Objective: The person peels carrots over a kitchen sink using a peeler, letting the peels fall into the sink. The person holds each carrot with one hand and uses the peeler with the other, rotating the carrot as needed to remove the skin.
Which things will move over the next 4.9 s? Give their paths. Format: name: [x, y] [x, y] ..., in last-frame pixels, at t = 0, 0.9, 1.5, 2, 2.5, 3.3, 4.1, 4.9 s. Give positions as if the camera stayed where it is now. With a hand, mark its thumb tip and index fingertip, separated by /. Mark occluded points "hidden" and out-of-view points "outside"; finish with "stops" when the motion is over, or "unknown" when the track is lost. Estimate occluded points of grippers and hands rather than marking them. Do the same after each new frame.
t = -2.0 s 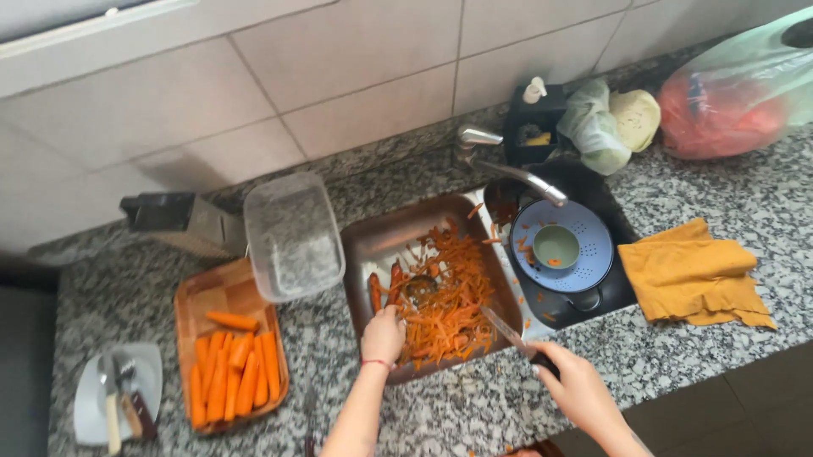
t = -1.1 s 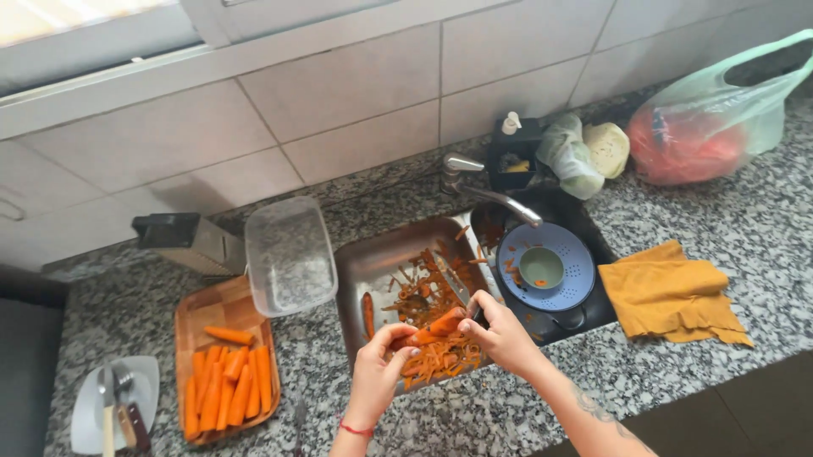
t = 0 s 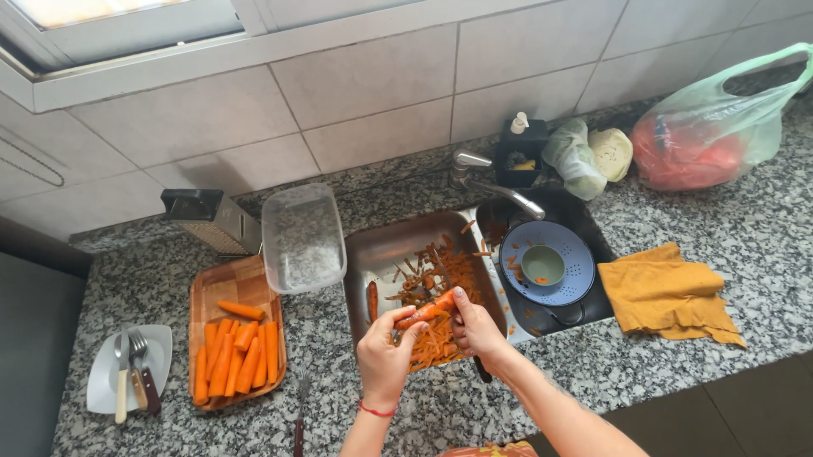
orange carrot: [427, 312] [444, 314] [433, 325] [409, 318] [411, 333] [435, 331] [418, 322] [443, 335]
metal peeler with black handle: [473, 343] [446, 296] [459, 313] [438, 344] [455, 317] [456, 296] [491, 281] [463, 299]
left hand: [423, 325]/[413, 310] [443, 323]/[434, 318] [428, 338]/[430, 360] [423, 352]/[416, 365] [424, 356]/[427, 353] [442, 361]/[438, 367] [420, 348]/[434, 350] [441, 359]/[460, 363]
right hand: [454, 287]/[467, 323] [446, 310]/[468, 319] [450, 295]/[449, 320] [457, 359]/[435, 341] [476, 332]/[450, 315] [438, 301]/[432, 300] [498, 296]/[491, 274] [445, 308]/[441, 312]

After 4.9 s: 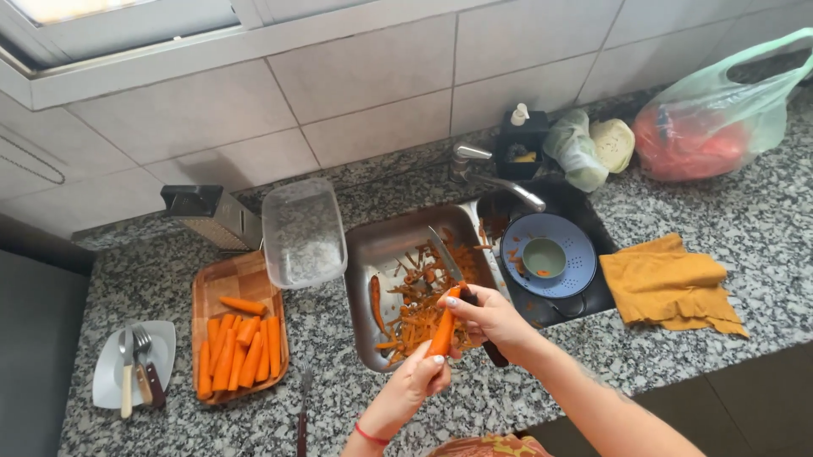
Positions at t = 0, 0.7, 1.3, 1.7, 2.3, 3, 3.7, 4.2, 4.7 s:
orange carrot: [445, 328] [444, 332] [439, 316] [443, 312] [422, 320] [425, 319] [436, 320] [424, 316] [431, 324]
metal peeler with black handle: [465, 292] [481, 289] [487, 272] [464, 286] [472, 293] [507, 254] [489, 270] [459, 296] [501, 271]
left hand: [443, 352]/[461, 355] [442, 357]/[434, 369] [441, 344]/[439, 355] [439, 333]/[445, 351] [428, 339]/[414, 351] [429, 347]/[414, 366] [433, 345]/[430, 365] [433, 343]/[431, 356] [432, 352]/[419, 368]
right hand: [446, 300]/[443, 305] [496, 302]/[480, 291] [496, 283]/[488, 275] [451, 289]/[437, 294] [480, 305]/[471, 284] [517, 266]/[505, 252] [487, 281]/[477, 275] [476, 318]/[460, 288] [517, 289]/[503, 265]

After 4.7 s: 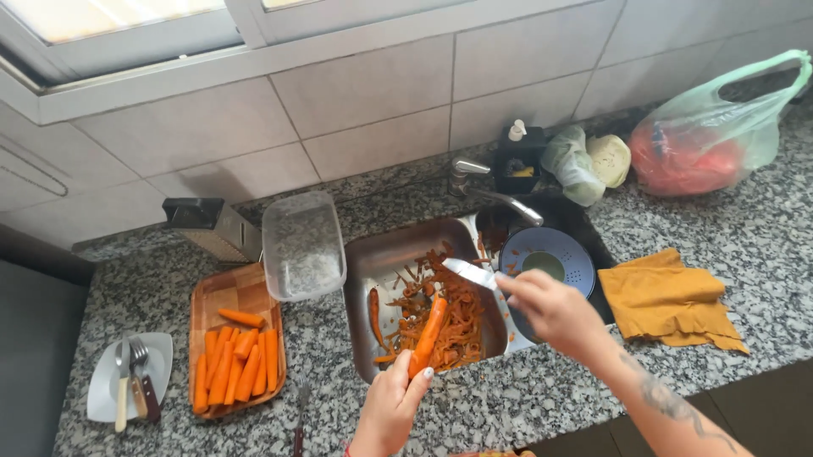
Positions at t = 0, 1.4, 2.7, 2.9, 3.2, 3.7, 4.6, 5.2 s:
orange carrot: [428, 336] [430, 338] [416, 331] [419, 330] [438, 332] [421, 319] [422, 332] [435, 333]
metal peeler with black handle: [497, 283] [482, 301] [452, 319] [493, 274] [459, 296] [453, 347] [485, 280] [485, 289]
left hand: [429, 365]/[416, 382] [427, 363]/[437, 372] [405, 349]/[430, 360] [406, 351]/[430, 367] [437, 357]/[455, 354] [421, 353]/[434, 363] [426, 358]/[423, 379] [436, 361]/[422, 381]
right hand: [513, 301]/[499, 277] [498, 315]/[483, 298] [472, 338]/[453, 315] [499, 284]/[489, 266] [443, 302]/[436, 310] [466, 356]/[448, 337] [488, 287]/[482, 275] [481, 287]/[462, 294]

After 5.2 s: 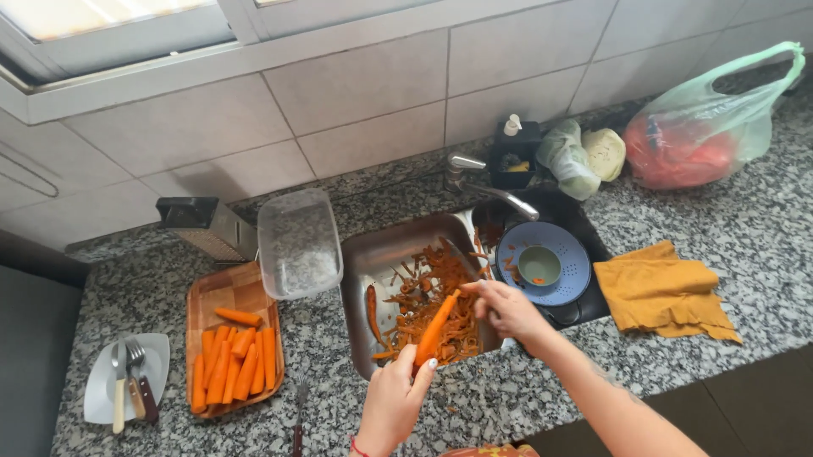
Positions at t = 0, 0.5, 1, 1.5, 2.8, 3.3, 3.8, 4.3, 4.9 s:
orange carrot: [433, 330] [396, 318] [414, 322] [417, 333] [420, 338] [419, 337] [424, 333] [445, 349] [407, 261]
metal peeler with black handle: [483, 286] [452, 313] [442, 336] [449, 328] [472, 296] [468, 301] [473, 293] [469, 307] [505, 310]
left hand: [434, 358]/[420, 377] [387, 316]/[410, 311] [415, 341]/[410, 361] [414, 345]/[427, 355] [409, 343]/[431, 362] [407, 338]/[432, 360] [411, 334]/[435, 356] [433, 347]/[441, 367] [405, 354]/[407, 352]
right hand: [479, 283]/[460, 290] [435, 318]/[434, 323] [455, 349]/[436, 326] [466, 340]/[447, 316] [478, 306]/[469, 289] [473, 314]/[465, 298] [481, 308]/[472, 292] [450, 307]/[443, 310] [493, 321]/[498, 331]

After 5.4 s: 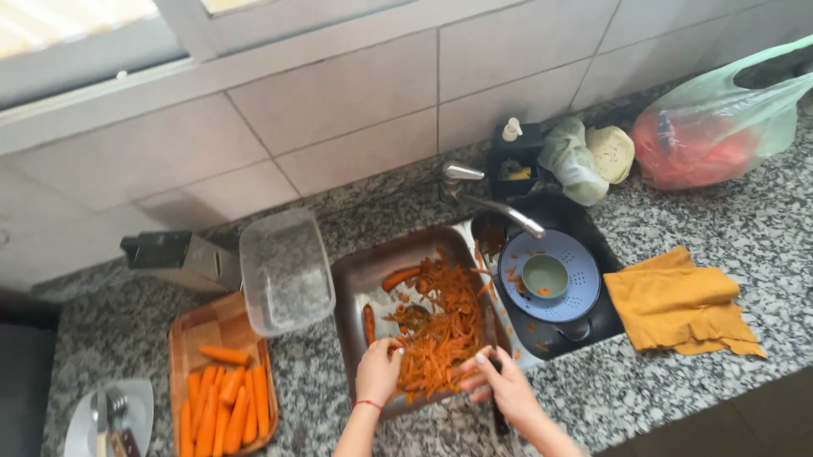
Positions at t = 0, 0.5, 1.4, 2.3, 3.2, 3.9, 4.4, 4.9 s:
orange carrot: [401, 277] [408, 278] [439, 383] [465, 413] [430, 398] [425, 397] [424, 394] [432, 402]
metal peeler with black handle: [493, 362] [528, 380] [537, 351] [502, 358] [462, 402] [480, 363] [484, 339] [489, 325]
left hand: [397, 349]/[400, 350] [403, 292]/[393, 287] [431, 379]/[423, 357] [460, 393]/[466, 385] [414, 390]/[441, 397] [413, 383]/[440, 406] [408, 380]/[437, 402] [416, 386]/[440, 416]
right hand: [478, 354]/[474, 366] [514, 383]/[521, 392] [488, 360]/[491, 358] [476, 365]/[466, 361] [487, 426]/[469, 391] [503, 391]/[486, 359] [503, 366]/[484, 338] [491, 351]/[483, 318]

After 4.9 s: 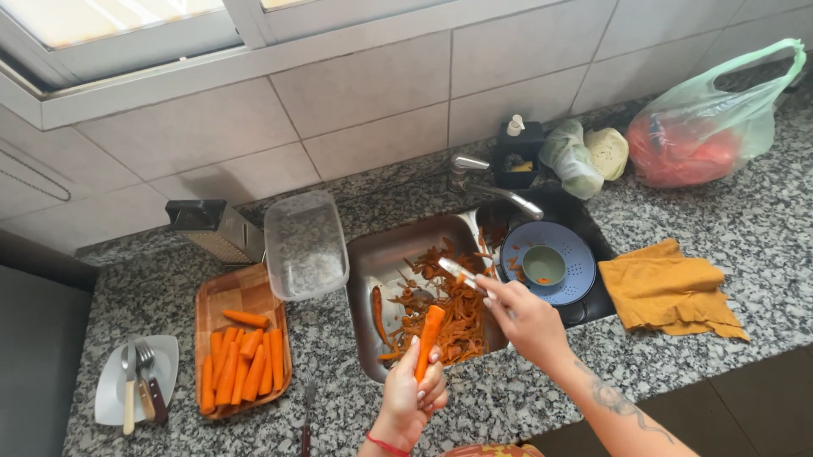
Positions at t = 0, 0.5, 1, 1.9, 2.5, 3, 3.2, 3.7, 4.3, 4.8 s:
orange carrot: [428, 340] [439, 334] [442, 335] [436, 344] [442, 341] [444, 347] [436, 344] [438, 348] [447, 340] [410, 334]
metal peeler with black handle: [481, 284] [463, 292] [494, 280] [490, 292] [486, 287] [493, 282] [483, 298] [472, 325] [484, 330] [466, 374]
left hand: [415, 337]/[435, 361] [438, 346]/[450, 358] [436, 349]/[459, 347] [428, 345]/[456, 360] [437, 346]/[458, 363] [435, 345]/[459, 365] [427, 347]/[454, 362] [427, 350]/[453, 365] [442, 351]/[461, 353] [412, 353]/[417, 350]
right hand: [483, 306]/[476, 279] [465, 305]/[455, 282] [504, 302]/[487, 281] [505, 306]/[487, 286] [503, 305]/[484, 285] [507, 296]/[491, 275] [502, 316]/[485, 294] [494, 328]/[476, 305] [458, 358]/[468, 327] [450, 368]/[447, 386]

